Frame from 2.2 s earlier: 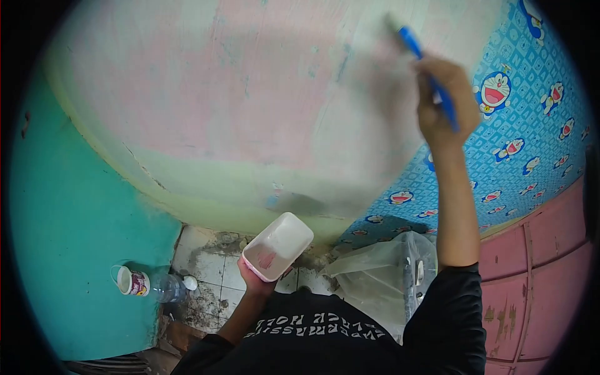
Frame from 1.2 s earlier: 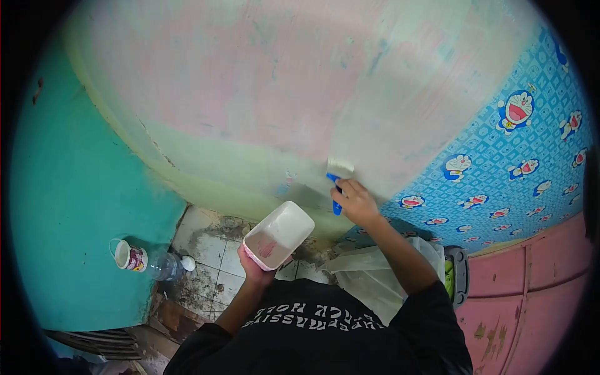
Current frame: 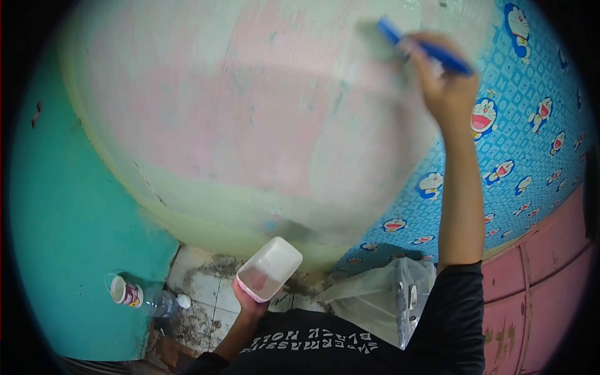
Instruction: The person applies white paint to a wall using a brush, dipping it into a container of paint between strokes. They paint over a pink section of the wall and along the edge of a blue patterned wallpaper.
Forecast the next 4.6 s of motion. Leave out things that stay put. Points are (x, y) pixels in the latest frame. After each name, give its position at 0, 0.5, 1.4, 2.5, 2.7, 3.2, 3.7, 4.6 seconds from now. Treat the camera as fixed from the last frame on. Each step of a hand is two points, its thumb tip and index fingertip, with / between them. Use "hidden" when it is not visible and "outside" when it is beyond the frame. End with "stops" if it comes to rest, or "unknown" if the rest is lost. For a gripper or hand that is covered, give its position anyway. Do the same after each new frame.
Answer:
blue-handled paintbrush: (400, 39) (332, 202) (345, 145) hidden hidden outside hidden outside
pink rectangular paint tub: (269, 269) (268, 270) (269, 269) (272, 266) (271, 266) (277, 262) (272, 262) (253, 255)
left hand: (236, 275)/(257, 263) (236, 276)/(256, 263) (237, 274)/(258, 262) (242, 276)/(261, 261) (238, 270)/(258, 259) (244, 267)/(261, 255) (242, 268)/(259, 255) (222, 258)/(243, 248)
right hand: (406, 51)/(409, 40) (342, 209)/(335, 203) (356, 157)/(348, 146) unknown

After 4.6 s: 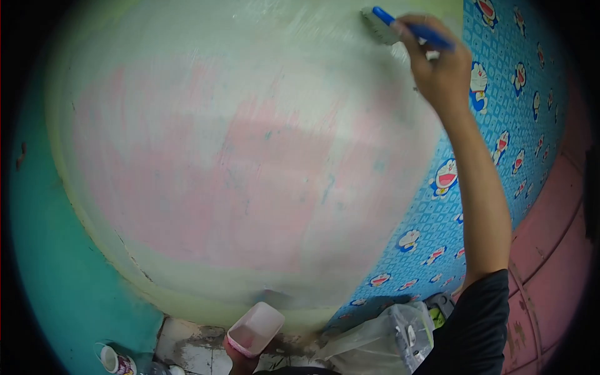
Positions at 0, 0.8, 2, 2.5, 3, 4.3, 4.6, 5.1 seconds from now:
blue-handled paintbrush: (395, 25) (351, 149) (287, 289) (291, 278) (298, 254) (312, 280) (339, 258) (330, 267)
pink rectangular paint tub: (255, 329) (222, 321) (213, 322) (206, 325) (207, 326) (209, 326) (219, 328) (246, 331)
left hand: (225, 335)/(244, 324) (192, 320)/(213, 314) (184, 319)/(204, 314) (179, 324)/(198, 318) (180, 323)/(199, 319) (182, 324)/(201, 319) (191, 327)/(210, 321) (214, 332)/(235, 325)
right hand: (400, 29)/(400, 20) (351, 165)/(345, 160) (295, 303)/(288, 296) (298, 294)/(290, 285) (304, 275)/(293, 263) (321, 295)/(312, 286) (341, 278)/(335, 268) (343, 281)/(334, 274)

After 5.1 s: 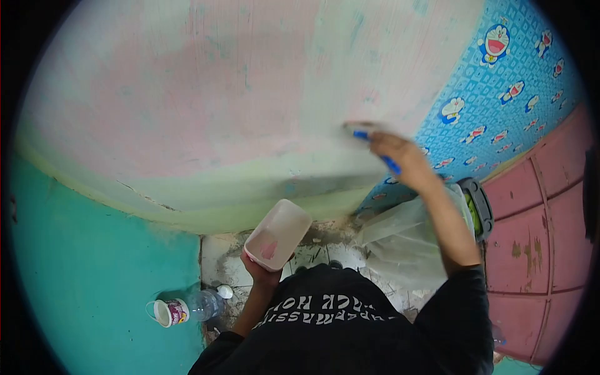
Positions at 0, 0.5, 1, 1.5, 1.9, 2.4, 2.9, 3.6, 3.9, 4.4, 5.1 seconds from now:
blue-handled paintbrush: (367, 138) (405, 85) outside (405, 66) hidden (333, 134) hidden hidden (346, 130) hidden (378, 120)
pink rectangular paint tub: (278, 234) (301, 235) (310, 231) (310, 232) (306, 236) (300, 240) (293, 239) (289, 244) (289, 245) (292, 247) (291, 251)
left hand: (243, 246)/(265, 230) (267, 249)/(288, 230) (276, 247)/(298, 227) (275, 248)/(297, 228) (273, 252)/(293, 230) (269, 258)/(285, 238) (263, 259)/(278, 237) (261, 264)/(275, 242) (262, 265)/(276, 242) (265, 264)/(279, 243) (264, 269)/(279, 248)
right hand: (385, 156)/(373, 146) (413, 112)/(405, 101) outside (414, 97)/(406, 89) unknown

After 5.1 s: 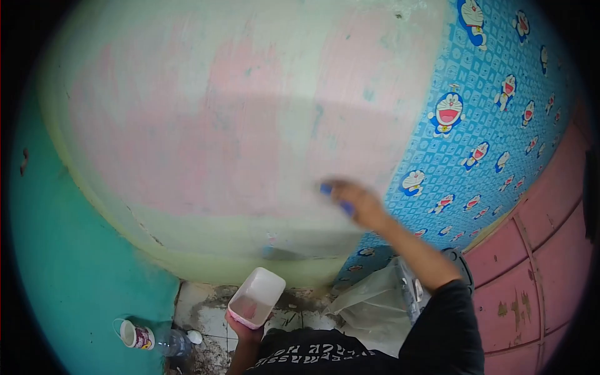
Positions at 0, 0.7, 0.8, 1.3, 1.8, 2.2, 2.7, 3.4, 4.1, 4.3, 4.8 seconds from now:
blue-handled paintbrush: (332, 192) (331, 234) (331, 237) (337, 236) (343, 234) (427, 92) (381, 193) (425, 107) (361, 223) (352, 221) (430, 7)
pink rectangular paint tub: (256, 297) (264, 294) (264, 293) (274, 288) (278, 288) (279, 286) (283, 283) (279, 285) (276, 286) (279, 286) (275, 283)
left hand: (229, 307)/(245, 293) (235, 301)/(254, 288) (235, 301)/(254, 288) (283, 306)/(261, 283) (279, 304)/(267, 284) (253, 290)/(267, 280) (252, 286)/(272, 277) (248, 289)/(271, 278) (245, 292)/(269, 281) (246, 292)/(270, 280) (243, 290)/(264, 277)
right hand: (341, 205)/(335, 196) (336, 248)/(329, 242) (337, 251)/(330, 245) (449, 20)/(450, 19) (352, 250)/(343, 241) (430, 99)/(428, 85) (388, 211)/(379, 202) (441, 122)/(432, 112) (366, 239)/(356, 231) (360, 233)/(350, 225) (435, 23)/(431, 8)

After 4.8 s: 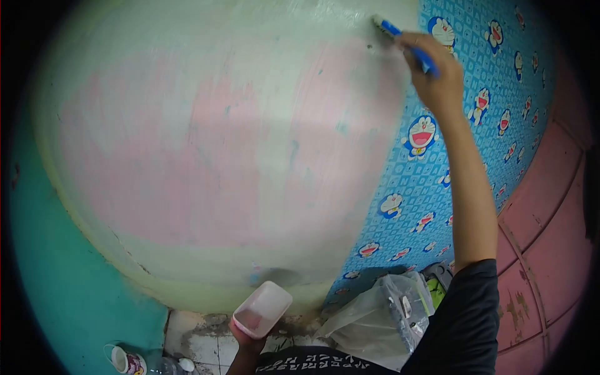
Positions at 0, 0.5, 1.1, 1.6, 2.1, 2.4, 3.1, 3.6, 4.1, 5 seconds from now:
blue-handled paintbrush: (398, 37) (309, 253) (327, 118) (291, 208) (284, 181) (270, 267) (270, 151) (252, 278) (245, 300) (237, 305)
pink rectangular paint tub: (262, 309) (252, 316) (247, 315) (247, 321) (238, 320) (234, 321) (215, 310) (210, 310) (217, 304) (230, 314)
left hand: (232, 317)/(251, 304) (223, 324)/(241, 311) (220, 323)/(236, 310) (218, 330)/(235, 317) (212, 331)/(226, 315) (209, 334)/(221, 318) (190, 320)/(207, 306) (184, 315)/(200, 305) (188, 301)/(208, 292) (197, 309)/(217, 298)
right hand: (403, 53)/(399, 38) (318, 265)/(310, 259) (336, 136)/(326, 131) (302, 216)/(292, 209) (293, 200)/(285, 196) (277, 278)/(271, 274) (276, 170)/(270, 167) (257, 285)/(257, 282) (252, 296)/(256, 290) (236, 299)/(242, 301)

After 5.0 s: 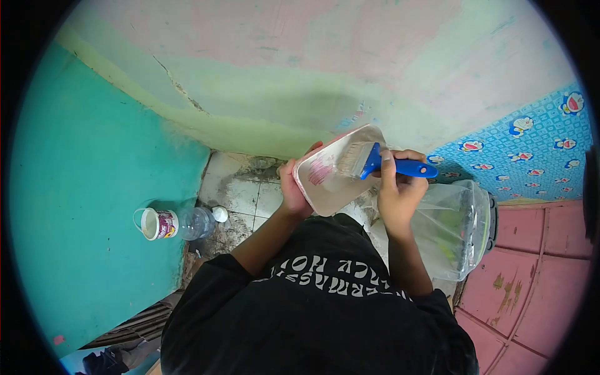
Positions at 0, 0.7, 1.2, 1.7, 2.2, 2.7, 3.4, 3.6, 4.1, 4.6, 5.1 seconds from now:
blue-handled paintbrush: (379, 163) (435, 142) (521, 14) (422, 66) hidden outside (393, 84) (499, 4) (384, 98) (388, 96) (469, 25)
pink rectangular paint tub: (339, 170) (367, 144) (372, 144) (327, 136) (312, 147) (291, 141) (288, 136) (288, 137) (279, 137) stops
left hand: (292, 157)/(322, 142) (322, 142)/(351, 132) (329, 136)/(361, 128) (283, 135)/(314, 125) (267, 140)/(302, 134) (248, 144)/(281, 134) (260, 143)/(279, 132) (257, 138)/(281, 130) (285, 161)/(267, 132) (295, 160)/(270, 130) (249, 142)/(273, 130)
right hand: (383, 154)/(387, 157) (453, 149)/(451, 144) unknown

